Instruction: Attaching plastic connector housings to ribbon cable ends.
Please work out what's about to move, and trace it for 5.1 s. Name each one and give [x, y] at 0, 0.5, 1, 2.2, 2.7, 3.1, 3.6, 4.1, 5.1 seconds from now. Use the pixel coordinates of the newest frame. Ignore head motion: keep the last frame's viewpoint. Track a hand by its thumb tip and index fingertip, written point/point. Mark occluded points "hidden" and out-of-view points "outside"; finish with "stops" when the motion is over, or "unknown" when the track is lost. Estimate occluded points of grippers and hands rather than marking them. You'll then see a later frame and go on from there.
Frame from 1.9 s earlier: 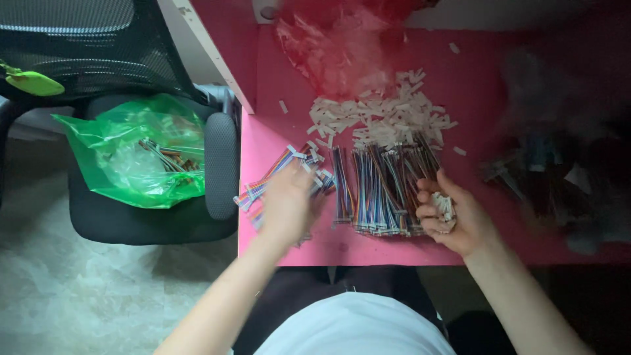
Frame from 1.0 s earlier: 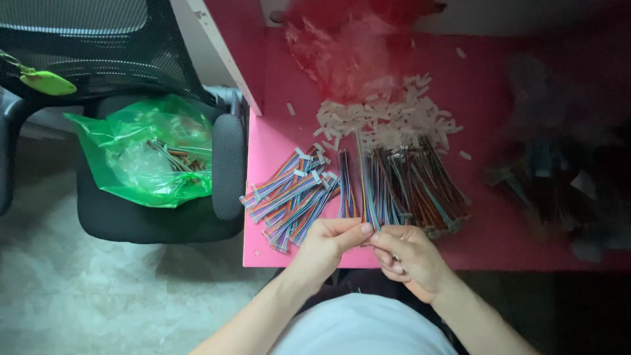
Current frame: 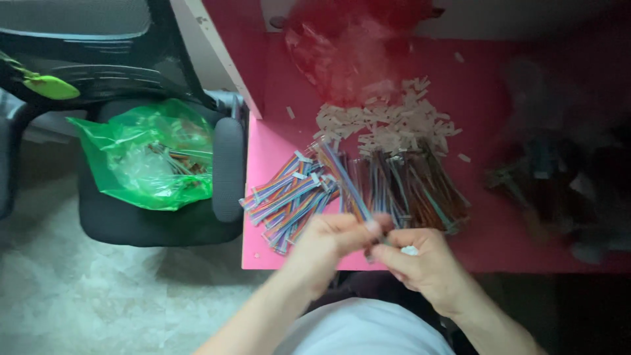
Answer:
rainbow ribbon cable: [353, 195] [336, 206] [333, 259] [321, 267] [317, 268] [316, 274] [304, 274] stops
handful of white connector housings: [409, 252] [399, 257] [411, 204] [398, 232] [396, 245] [391, 228] [399, 247] [401, 246] [398, 238]
white connector housing: hidden hidden hidden [375, 230] [372, 235] [369, 234] [364, 245] [365, 242] [364, 248]
left hand: [372, 228]/[381, 231] [318, 162]/[335, 161] [371, 216]/[372, 223] [353, 239]/[364, 242] [352, 237]/[362, 242] [356, 250]/[366, 254] [346, 255]/[351, 263] stops
right hand: [375, 250]/[376, 262] [365, 258]/[362, 271] [377, 188]/[363, 201] [378, 219]/[372, 218] [373, 232]/[357, 233] [371, 239]/[351, 225] [374, 242]/[359, 237] [376, 242]/[360, 235] [372, 247]/[357, 242]

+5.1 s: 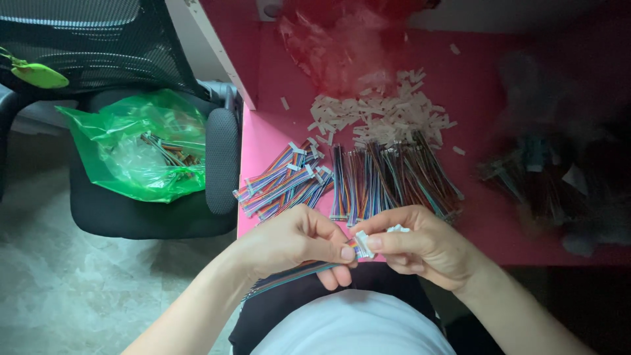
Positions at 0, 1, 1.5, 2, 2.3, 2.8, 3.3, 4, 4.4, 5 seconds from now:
rainbow ribbon cable: [303, 269] [301, 266] [311, 249] [295, 208] [294, 200] hidden hidden hidden hidden hidden
rainbow ribbon cable: hidden hidden hidden hidden hidden [354, 196] [364, 197] [332, 222] [339, 256] [337, 260]
handful of white connector housings: [398, 234] [387, 240] [393, 227] [404, 217] [412, 223] [393, 238] [392, 251] [404, 233] [413, 220] [415, 225]
white connector housing: [364, 244] [352, 247] [360, 231] [315, 178] [312, 173] hidden hidden hidden hidden hidden
left hand: [348, 253]/[350, 262] [341, 255]/[340, 270] [355, 239]/[349, 253] [310, 187]/[308, 192] [329, 206]/[323, 200] [371, 209]/[363, 215] [364, 209]/[378, 214] [329, 172]/[342, 172] [372, 221]/[374, 227] [371, 221]/[377, 225]
right hand: [372, 243]/[357, 237] [358, 248]/[352, 244] [362, 233]/[358, 230] [380, 208]/[378, 204] [403, 188]/[388, 198] [374, 222]/[375, 231] [372, 227]/[373, 245] [368, 250]/[358, 263] [373, 194]/[358, 202] [374, 193]/[353, 208]

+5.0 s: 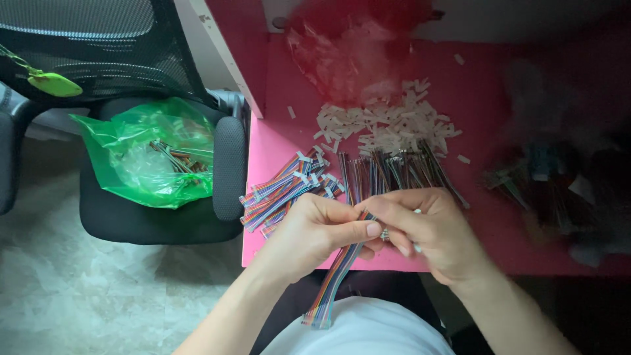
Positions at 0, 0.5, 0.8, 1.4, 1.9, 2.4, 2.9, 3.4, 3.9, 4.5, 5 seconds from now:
rainbow ribbon cable: [340, 266] [342, 266] [343, 266] [341, 265] [339, 268] [338, 255] [314, 261] [315, 274] [323, 275] [309, 282] [307, 282]
handful of white connector housings: [417, 232] [421, 240] [419, 239] [412, 237] [412, 244] [404, 239] [394, 235] [395, 243] [399, 254] [407, 254] [404, 250]
white connector housing: hidden hidden hidden hidden hidden hidden [375, 217] [368, 228] [362, 241] [373, 248] [369, 251]
left hand: [374, 227]/[380, 232] [368, 222]/[378, 224] [366, 224]/[377, 225] [366, 221]/[378, 220] [370, 227]/[378, 231] [363, 211]/[375, 220] [346, 226]/[355, 233] [344, 245]/[354, 251] [359, 260]/[372, 260] [355, 258]/[361, 268] [354, 260]/[356, 271]
right hand: [377, 199]/[356, 214] [388, 202]/[365, 212] [387, 197]/[363, 213] [394, 198]/[387, 229] [378, 199]/[359, 216] [388, 191]/[376, 222] [388, 213]/[373, 211] [376, 232]/[366, 222] [372, 241]/[353, 242] [386, 244]/[372, 238] [380, 248]/[367, 242]

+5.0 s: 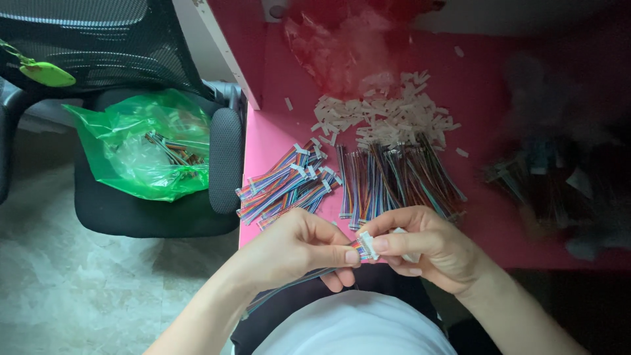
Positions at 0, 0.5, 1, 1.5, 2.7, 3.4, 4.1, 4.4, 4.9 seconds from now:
rainbow ribbon cable: [306, 276] [299, 274] [300, 273] [301, 272] [303, 267] [308, 257] [306, 262] [304, 276] [275, 200]
handful of white connector housings: [404, 245] [406, 235] [403, 235] [403, 242] [395, 242] [391, 233] [388, 241] [390, 247] [433, 219]
white connector housing: [369, 246] [365, 246] [365, 247] [363, 250] [356, 244] [353, 229] [349, 235] [352, 239] [302, 170]
left hand: [353, 255]/[355, 266] [351, 258]/[350, 271] [354, 258]/[349, 269] [356, 255]/[353, 268] [349, 249]/[338, 267] [348, 239]/[332, 250] [346, 238]/[334, 245] [341, 241]/[345, 255] [296, 175]/[298, 178]
right hand: [380, 242]/[367, 236] [376, 244]/[366, 239] [377, 245]/[367, 239] [373, 247]/[365, 243] [362, 246]/[355, 239] [361, 233]/[352, 227] [357, 235]/[348, 235] [359, 236]/[351, 236] [431, 189]/[418, 199]

